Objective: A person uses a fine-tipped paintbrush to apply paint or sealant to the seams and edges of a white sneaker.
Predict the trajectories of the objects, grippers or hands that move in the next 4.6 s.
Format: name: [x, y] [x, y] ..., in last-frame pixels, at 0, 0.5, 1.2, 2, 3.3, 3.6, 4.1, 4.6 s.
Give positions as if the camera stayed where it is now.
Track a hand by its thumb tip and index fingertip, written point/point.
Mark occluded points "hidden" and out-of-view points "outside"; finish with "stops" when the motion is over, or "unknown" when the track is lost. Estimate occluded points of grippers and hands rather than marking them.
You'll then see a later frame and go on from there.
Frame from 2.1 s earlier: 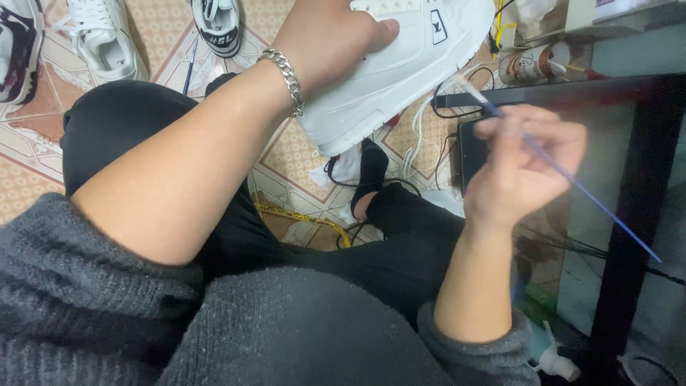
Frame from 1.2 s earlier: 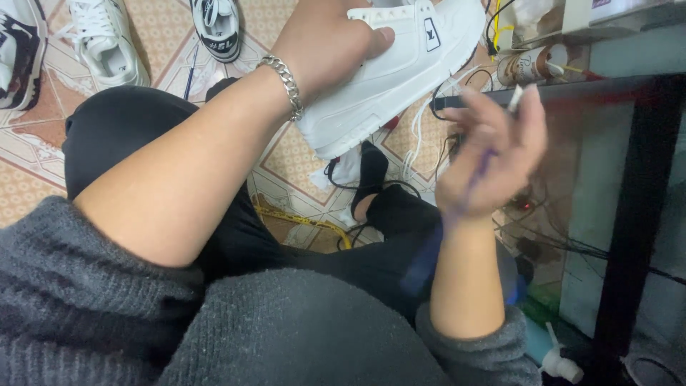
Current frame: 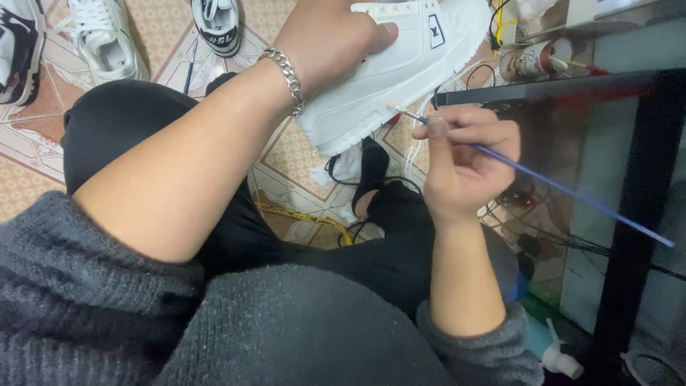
white unlaced sneaker: [397, 66] [396, 67] [397, 71] [395, 69] [391, 76] stops
blue fine-tipped paintbrush: [527, 173] [535, 169] [531, 153] [547, 177] [535, 165] [537, 165] [548, 170] [557, 158]
left hand: [392, 30]/[374, 8] [392, 32]/[371, 11] [393, 37]/[378, 6] [392, 37]/[375, 17] [388, 47]/[380, 49] [388, 47]/[381, 46] [385, 46]/[377, 45] [387, 47]/[381, 39]
right hand: [434, 119]/[457, 135] [438, 117]/[457, 134] [435, 112]/[461, 125] [451, 105]/[464, 122] [430, 106]/[451, 124] [431, 104]/[449, 120] [440, 111]/[455, 125] [458, 89]/[474, 106]

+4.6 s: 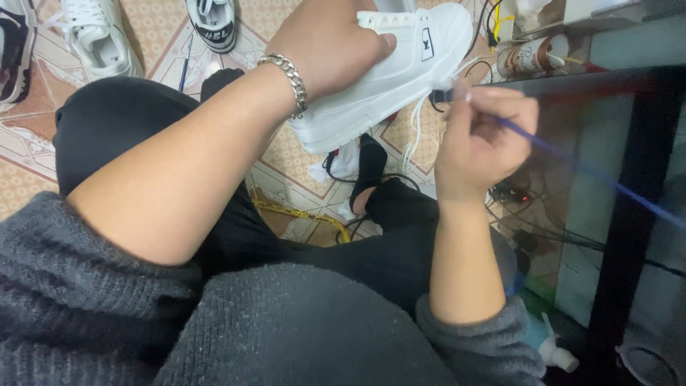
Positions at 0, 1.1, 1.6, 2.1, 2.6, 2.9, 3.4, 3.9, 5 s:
blue fine-tipped paintbrush: [560, 154] [535, 152] [561, 165] [541, 182] [548, 184] [549, 170] [566, 168] [563, 176] [553, 167]
left hand: [388, 42]/[381, 33] [387, 40]/[383, 29] [384, 44]/[374, 48] [383, 47]/[376, 46] [386, 38]/[352, 36] [386, 38]/[357, 24] [400, 33]/outside [393, 33]/[377, 29] [399, 48]/[377, 17]
right hand: [460, 84]/[477, 102] [413, 111]/[436, 128] [462, 94]/[475, 110] [425, 117]/[440, 137] [442, 110]/[458, 126] [441, 115]/[465, 133] [466, 109]/[483, 128] [456, 111]/[474, 127] [460, 94]/[473, 112]

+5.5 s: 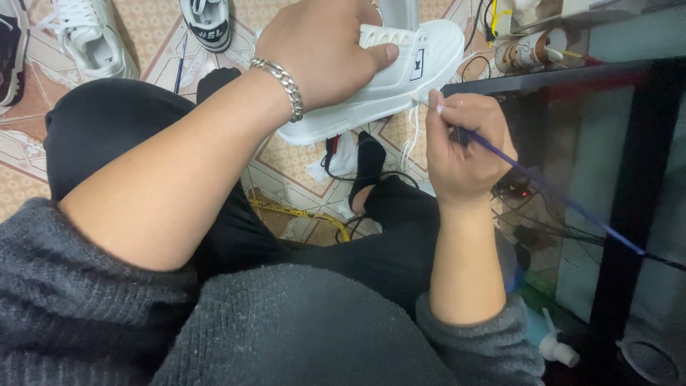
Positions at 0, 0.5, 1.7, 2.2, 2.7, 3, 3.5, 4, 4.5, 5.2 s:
white unlaced sneaker: [377, 83] [378, 79] [375, 78] [379, 75] [388, 58] [399, 40] [370, 83] [369, 73] [371, 87] [376, 59]
blue fine-tipped paintbrush: [525, 173] [562, 163] [559, 166] [583, 148] [663, 184] outside outside outside outside [564, 169]
left hand: [392, 50]/[374, 18] [389, 41]/[378, 17] [386, 38]/[368, 20] [387, 35]/[371, 31] [382, 41]/[376, 40] [393, 29]/[388, 12] [394, 53]/[383, 38] [377, 54]/[360, 42] [386, 34]/[348, 59] [407, 3]/[358, 22]
right hand: [433, 96]/[446, 114] [472, 92]/[483, 109] [447, 100]/[464, 118] [484, 86]/[499, 107] [597, 91]/[681, 118] outside outside outside outside [494, 106]/[509, 130]

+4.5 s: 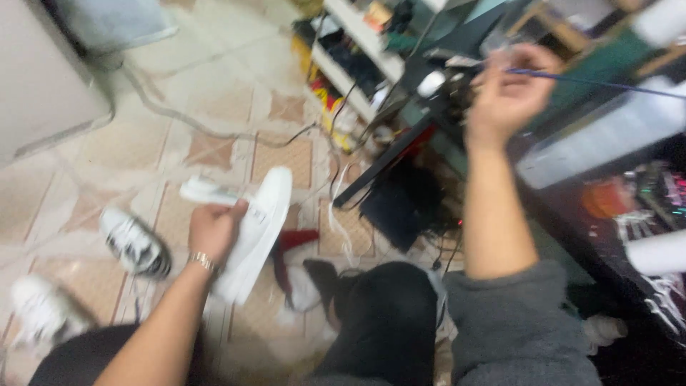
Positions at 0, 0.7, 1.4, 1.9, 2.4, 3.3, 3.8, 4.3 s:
white unlaced sneaker: [255, 234] [235, 221] [236, 227] [238, 230] stops
blue fine-tipped paintbrush: [568, 79] [351, 210] [340, 217] [340, 222] [344, 211] [344, 219] [334, 230] [332, 231]
left hand: [245, 203]/[229, 229] [237, 186]/[208, 212] [244, 188]/[225, 214] [244, 189]/[229, 214] [243, 189]/[232, 213] [248, 191]/[224, 222] [249, 195]/[236, 204] [251, 197]/[236, 210]
right hand: [499, 50]/[521, 54] [300, 205]/[315, 210] [288, 212]/[301, 217] [288, 216]/[303, 224] [294, 207]/[305, 212] [289, 213]/[299, 219] [277, 225]/[290, 230] [275, 220]/[287, 228]

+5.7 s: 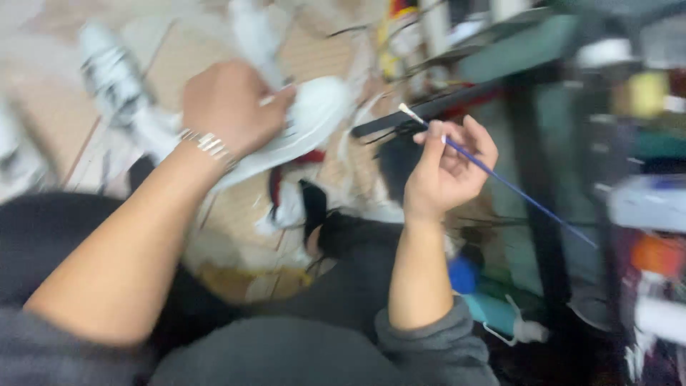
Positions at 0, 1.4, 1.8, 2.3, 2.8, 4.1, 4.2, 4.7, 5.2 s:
white unlaced sneaker: [268, 131] [283, 132] [281, 134] [280, 121] [271, 121] [276, 128] stops
blue fine-tipped paintbrush: [496, 177] outside outside [463, 190] [425, 189] [411, 199] [414, 197] [432, 189] [423, 192]
left hand: [291, 89]/[256, 124] [298, 84]/[271, 113] [304, 84]/[263, 135] [295, 67]/[261, 114] [289, 73]/[258, 110] [297, 75]/[264, 112] [298, 77]/[262, 111] [299, 75]/[265, 107] [299, 79]/[268, 104]
right hand: [441, 125]/[469, 123] [682, 41]/outside outside [407, 144]/[423, 163] [366, 148]/[384, 165] [342, 159]/[363, 176] [349, 154]/[365, 169] [374, 141]/[390, 160] [359, 148]/[376, 166]

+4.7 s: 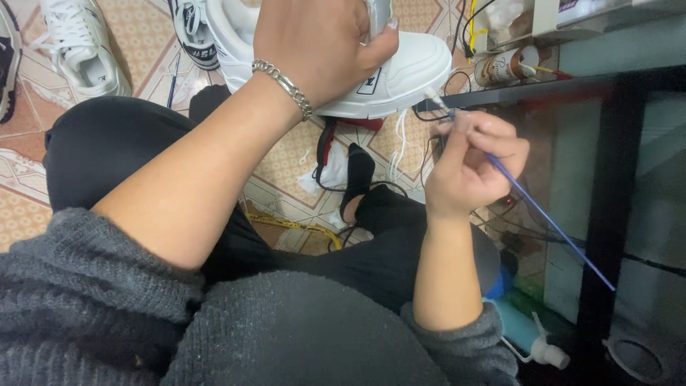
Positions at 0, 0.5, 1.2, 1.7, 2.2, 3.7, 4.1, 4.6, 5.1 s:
blue fine-tipped paintbrush: [519, 188] [508, 189] [521, 184] [534, 186] [532, 188] [548, 177] [549, 181] [547, 186] [569, 179]
left hand: [393, 23]/[345, 55] [392, 28]/[349, 51] [393, 31]/[339, 59] [393, 37]/[331, 63] [389, 34]/[338, 62] [370, 31]/[323, 54] [371, 29]/[326, 62] [376, 33]/[334, 62] [378, 40]/[334, 71]
right hand: [463, 117]/[476, 143] [444, 122]/[459, 147] [458, 119]/[474, 140] [475, 118]/[487, 141] [465, 124]/[476, 147] [473, 117]/[490, 140] [478, 114]/[494, 138] [467, 131]/[486, 155] [495, 118]/[514, 144]

